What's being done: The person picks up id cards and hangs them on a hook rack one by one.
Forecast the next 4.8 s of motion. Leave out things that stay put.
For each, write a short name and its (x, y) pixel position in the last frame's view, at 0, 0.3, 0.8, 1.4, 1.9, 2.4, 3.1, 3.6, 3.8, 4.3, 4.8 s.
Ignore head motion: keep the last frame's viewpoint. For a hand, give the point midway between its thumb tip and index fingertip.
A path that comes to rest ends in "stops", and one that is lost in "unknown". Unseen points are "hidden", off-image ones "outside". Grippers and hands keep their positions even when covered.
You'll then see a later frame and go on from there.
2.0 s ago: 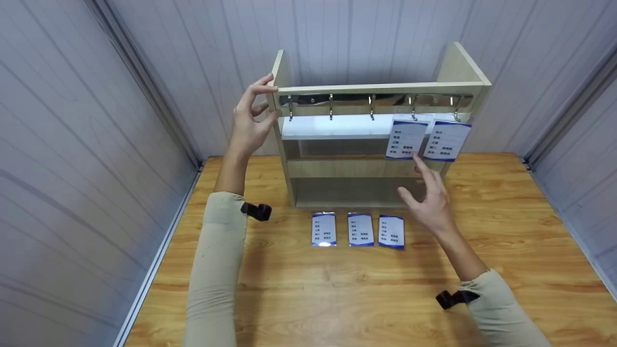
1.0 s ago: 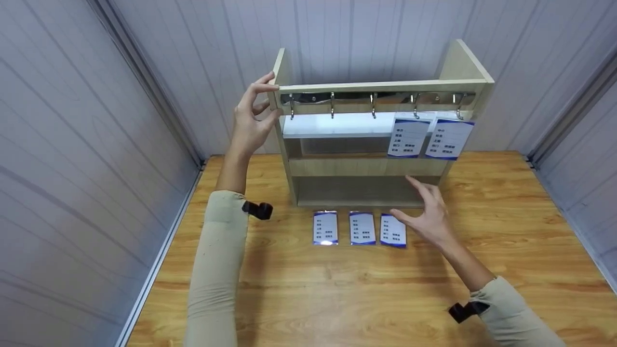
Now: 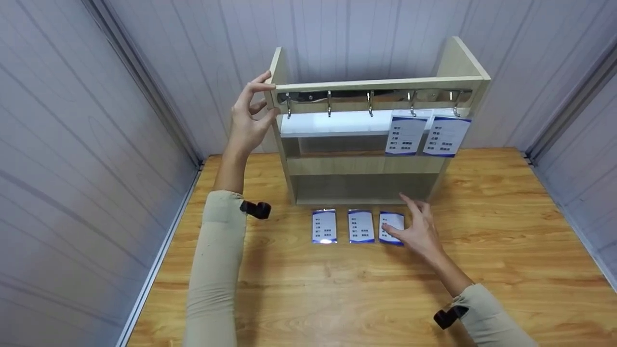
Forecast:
right hand: (389, 208) (387, 212) (383, 216) (383, 215) (385, 218) (384, 219) (385, 222) (385, 221) (385, 221) (384, 218) (381, 217)

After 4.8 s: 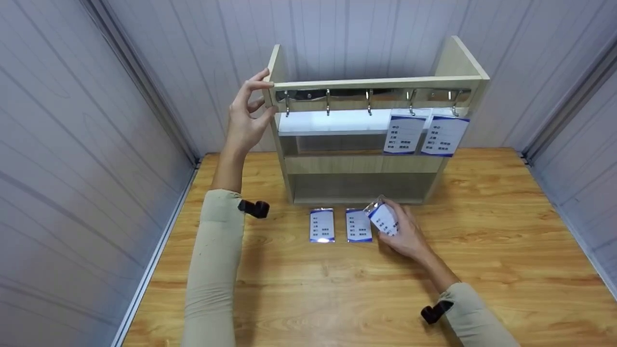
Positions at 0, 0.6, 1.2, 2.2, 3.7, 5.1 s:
white and blue ID card in clear sleeve: (384, 219) (378, 214) (380, 206) (379, 190) (372, 157) (371, 140)
right hand: (379, 215) (374, 211) (375, 201) (377, 181) (369, 147) (367, 129)

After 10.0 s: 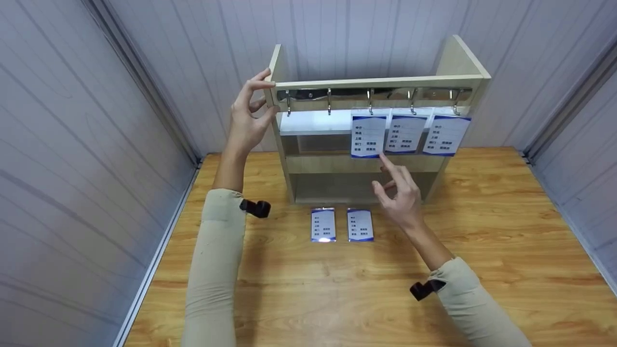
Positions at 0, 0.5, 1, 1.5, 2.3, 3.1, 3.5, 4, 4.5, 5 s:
right hand: (375, 166) (380, 177) (375, 190) (370, 193) (357, 207) (353, 213) (351, 215) (352, 218) (358, 220) (356, 222)

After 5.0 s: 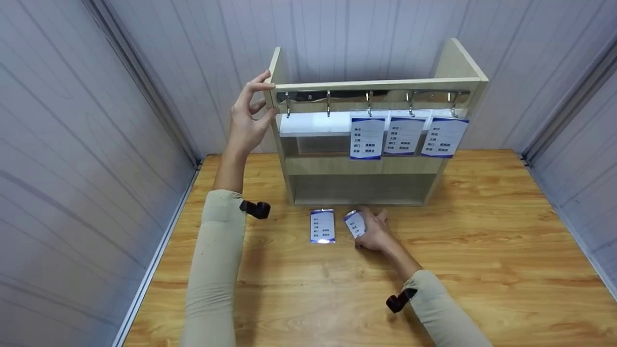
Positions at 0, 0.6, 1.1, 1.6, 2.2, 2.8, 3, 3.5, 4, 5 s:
white and blue ID card in clear sleeve: (357, 225) (356, 222) (357, 218) (359, 216) (358, 214) (353, 210) (352, 209) (349, 198) (346, 189) (343, 165)
right hand: (355, 224) (353, 222) (356, 217) (359, 216) (356, 213) (351, 210) (350, 208) (347, 198) (343, 187) (339, 159)

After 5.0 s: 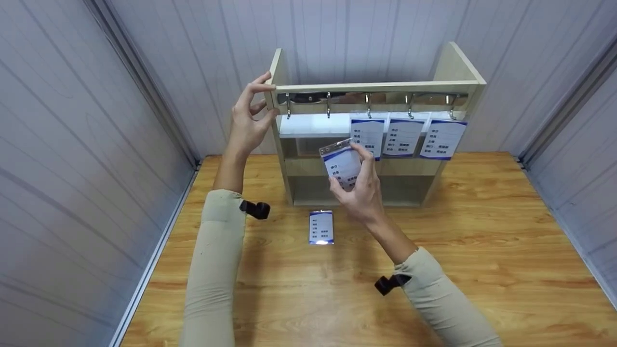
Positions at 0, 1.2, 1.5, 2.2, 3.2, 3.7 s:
white and blue ID card in clear sleeve: (342, 166) (332, 140) stops
right hand: (339, 160) (328, 133) stops

